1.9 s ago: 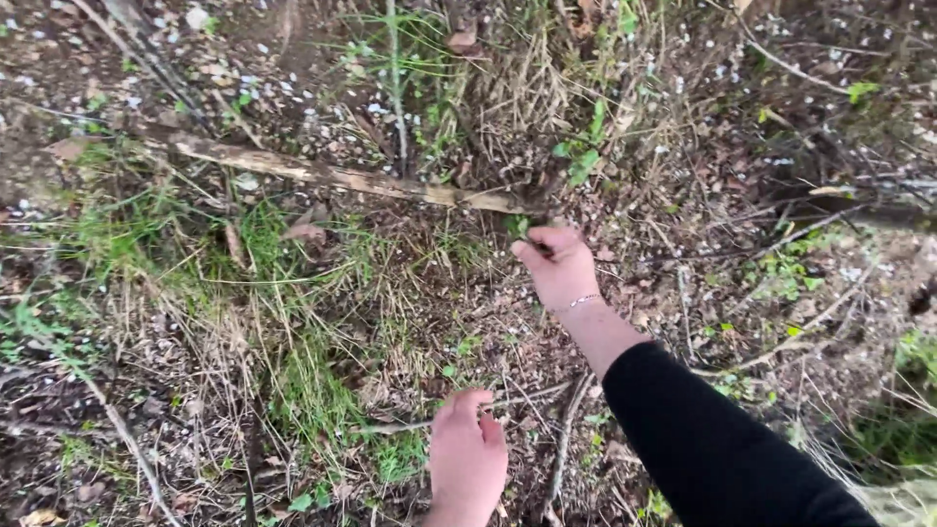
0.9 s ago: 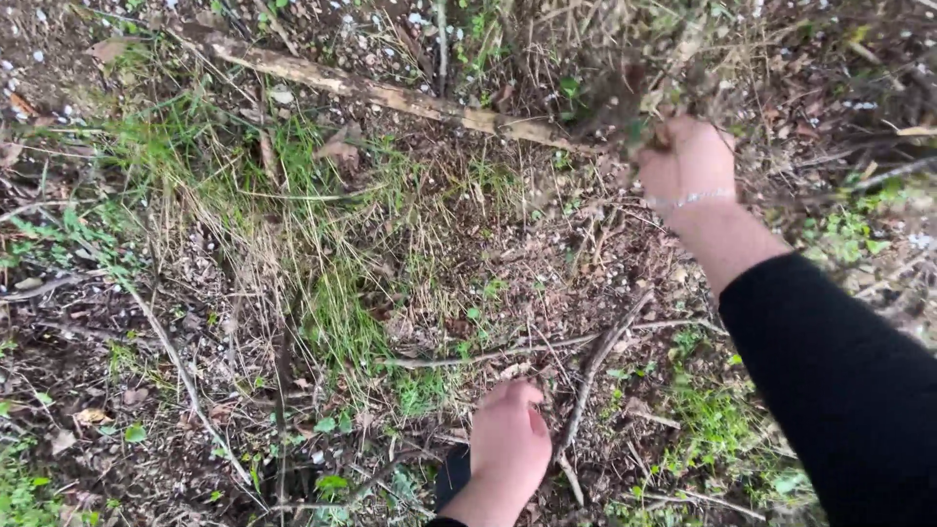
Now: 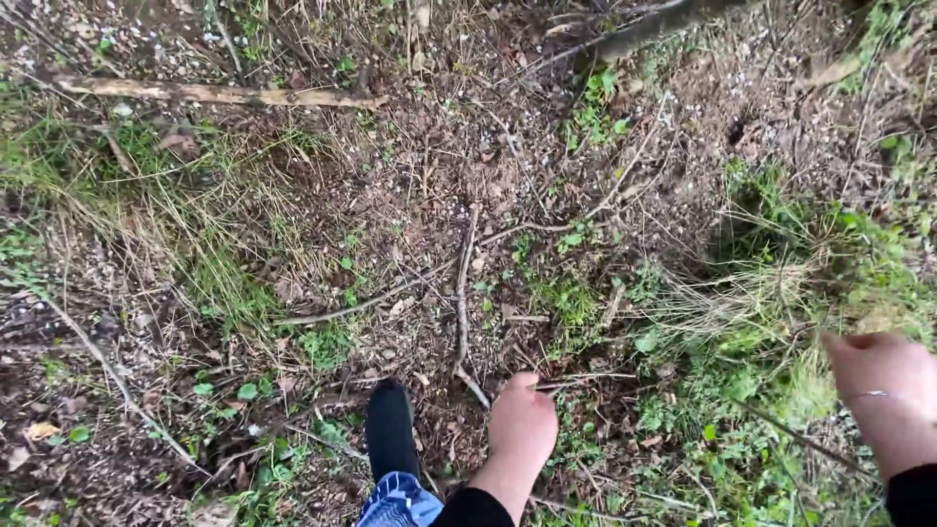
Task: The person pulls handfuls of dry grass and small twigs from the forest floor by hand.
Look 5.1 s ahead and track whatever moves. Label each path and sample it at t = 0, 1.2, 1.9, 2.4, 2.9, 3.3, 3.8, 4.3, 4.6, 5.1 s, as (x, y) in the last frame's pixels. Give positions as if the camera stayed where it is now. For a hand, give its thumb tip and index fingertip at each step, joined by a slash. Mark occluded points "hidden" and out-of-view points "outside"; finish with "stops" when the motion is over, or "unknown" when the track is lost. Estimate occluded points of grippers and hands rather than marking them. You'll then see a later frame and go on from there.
small tuft of green weeds: (568, 300) (566, 295) (569, 277) (711, 301) hidden hidden hidden hidden hidden hidden
left hand: (540, 402)/(540, 378) (515, 383)/(524, 378) (510, 399)/(518, 392) (521, 396)/(529, 391) (485, 391)/(488, 380) (413, 399)/(409, 336) (295, 421)/(300, 418) (215, 474)/(232, 461) (201, 477)/(221, 463) (216, 488)/(230, 473)
right hand: (824, 335)/(832, 350) (584, 306)/(594, 295) (572, 293)/(572, 279) (694, 323)/(694, 308) (683, 305)/(688, 296) (398, 377)/(385, 368) (314, 399)/(320, 394) (317, 371)/(337, 364) (233, 398)/(254, 388) (246, 393)/(263, 399)

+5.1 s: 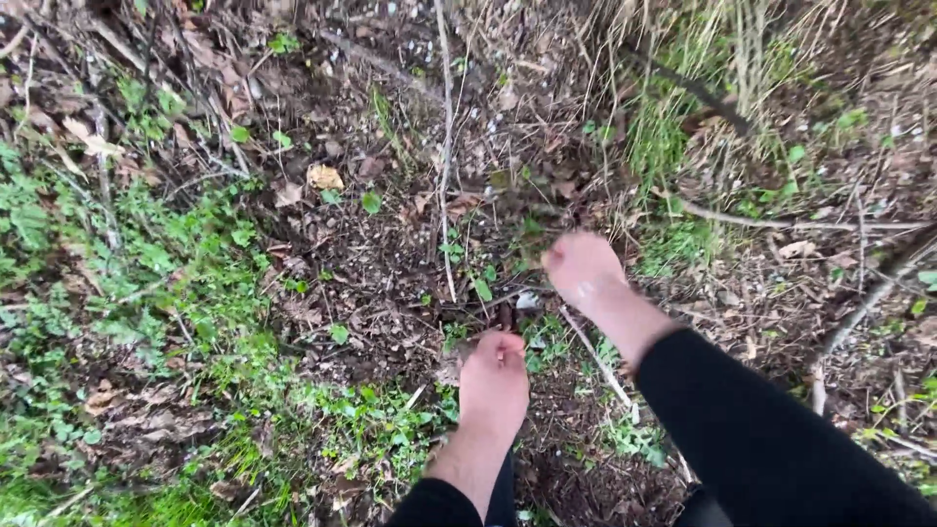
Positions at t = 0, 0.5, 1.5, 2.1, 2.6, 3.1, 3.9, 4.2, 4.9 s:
handful of long dry and green grass: (662, 117) (662, 117) (662, 117) (680, 90) (673, 85) (665, 144) outside outside hidden
left hand: (512, 356)/(527, 345) (557, 375)/(570, 366) (640, 261)/(654, 238) (608, 217)/(620, 211) (613, 160)/(614, 170) (565, 153)/(528, 146) (515, 193)/(518, 185) (513, 183)/(521, 178) (440, 233)/(451, 224)
right hand: (551, 258)/(559, 274) (660, 248)/(660, 242) (730, 165)/(721, 179) (703, 90)/(715, 93) (626, 117)/(665, 126) (669, 171)/(662, 158) outside outside outside

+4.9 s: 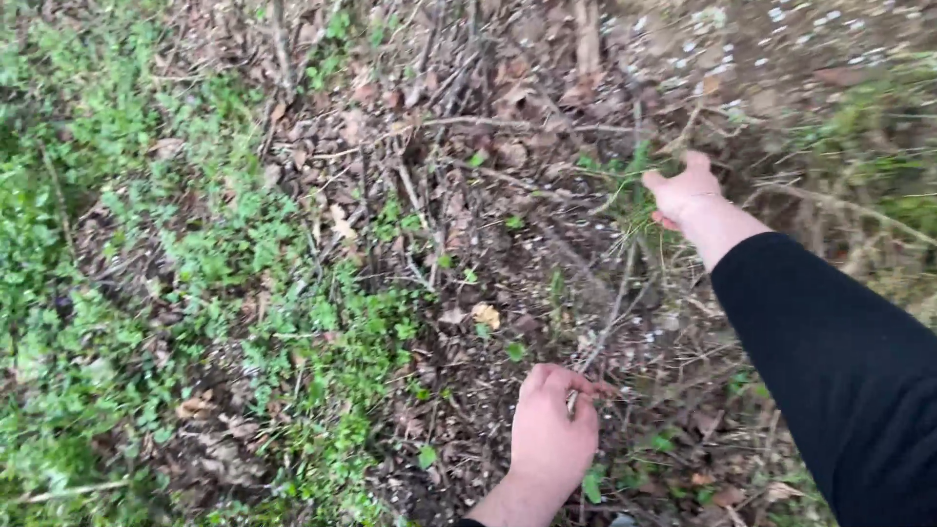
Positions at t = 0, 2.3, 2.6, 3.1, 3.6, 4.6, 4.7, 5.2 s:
left hand: (579, 399)/(591, 395) outside outside outside outside (327, 417)/(343, 401) (324, 413)/(341, 397) (314, 396)/(334, 386)
right hand: (653, 174)/(688, 158) outside outside outside outside (387, 369)/(399, 324) (404, 354)/(413, 322) (371, 374)/(376, 382)

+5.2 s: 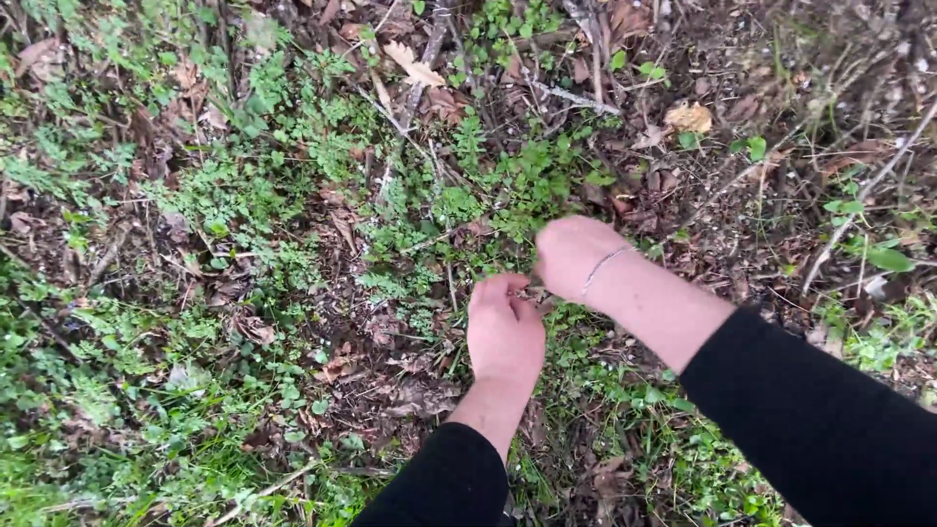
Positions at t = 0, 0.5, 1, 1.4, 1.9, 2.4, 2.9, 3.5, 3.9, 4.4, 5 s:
bunch of leafy green weeds: (542, 205) (544, 208) (540, 183) (559, 242) (559, 292) (516, 198) (457, 180) (433, 213) (472, 210) (484, 252) (413, 274)
left hand: (514, 309)/(527, 289) (501, 330)/(515, 316) (505, 330)/(521, 313) (512, 334)/(524, 319) (521, 344)/(533, 330) (493, 316)/(507, 295) (458, 323)/(470, 309) (410, 298)/(419, 282) (418, 224)/(387, 209) (404, 259)/(398, 261) (351, 275)/(356, 276)
right hand: (556, 259)/(556, 266) (571, 260)/(572, 257) (560, 184)/(551, 168) (564, 260)/(573, 245) (577, 334)/(569, 330) (559, 206)/(524, 191) (457, 177)/(477, 149) (458, 228)/(456, 211) (487, 229)/(503, 210) (491, 269)/(496, 250) (432, 295)/(423, 289)

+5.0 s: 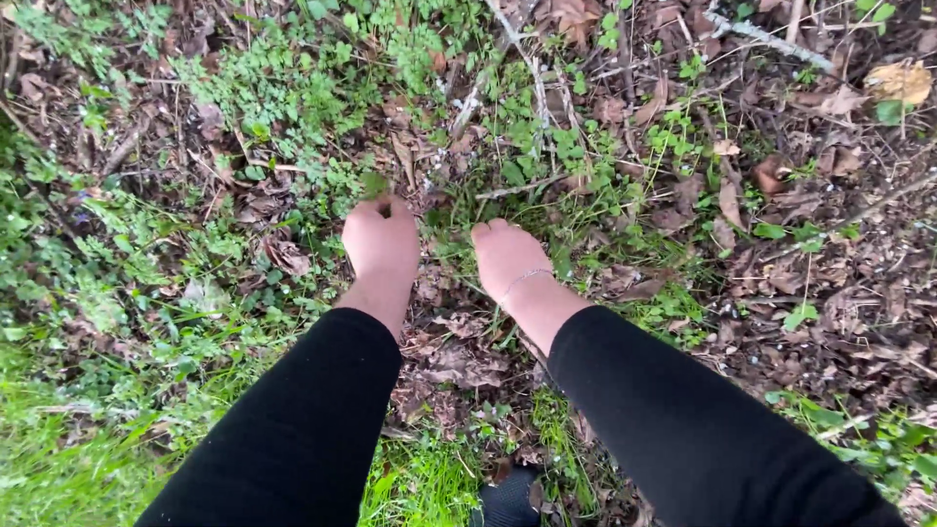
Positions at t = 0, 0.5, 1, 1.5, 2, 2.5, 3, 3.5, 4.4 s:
bunch of leafy green weeds: (476, 227) (521, 207) (578, 230) (631, 286) (643, 285) (578, 189) (626, 293) (691, 384) outside
left hand: (407, 216)/(410, 218) (477, 232)/(436, 225) (495, 267)/(499, 274) (650, 289)/(621, 293) (668, 284)/(639, 274) (602, 216)/(585, 209) (649, 329)/(618, 318) (730, 426)/(702, 411) outside
right hand: (490, 255)/(479, 246) (566, 224)/(564, 191) (647, 219)/(646, 202) (637, 317)/(635, 295) (647, 300)/(646, 267) (595, 216)/(590, 204) (626, 347)/(631, 300) (714, 423)/(687, 417) outside

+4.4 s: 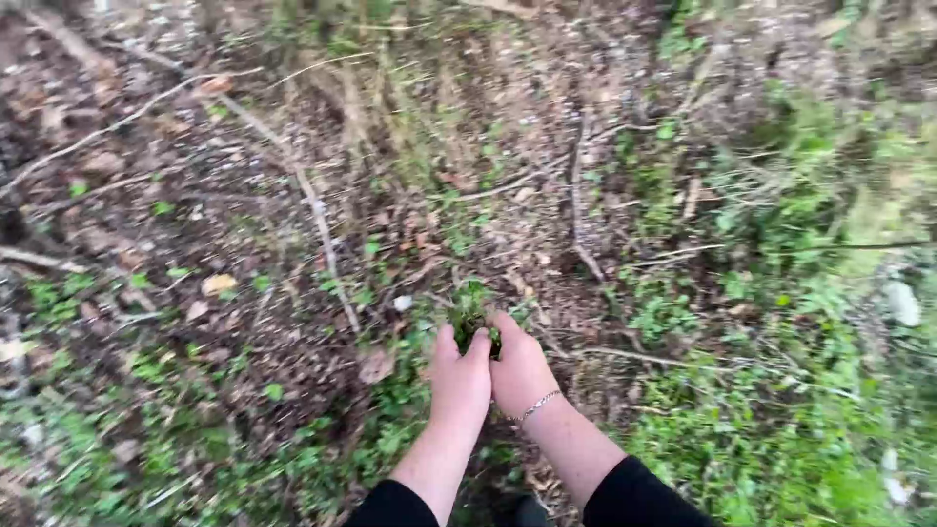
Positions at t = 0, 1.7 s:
left hand: (479, 332)/(462, 323) (491, 307)/(457, 309)
right hand: (493, 356)/(479, 329) (625, 324)/(596, 330)

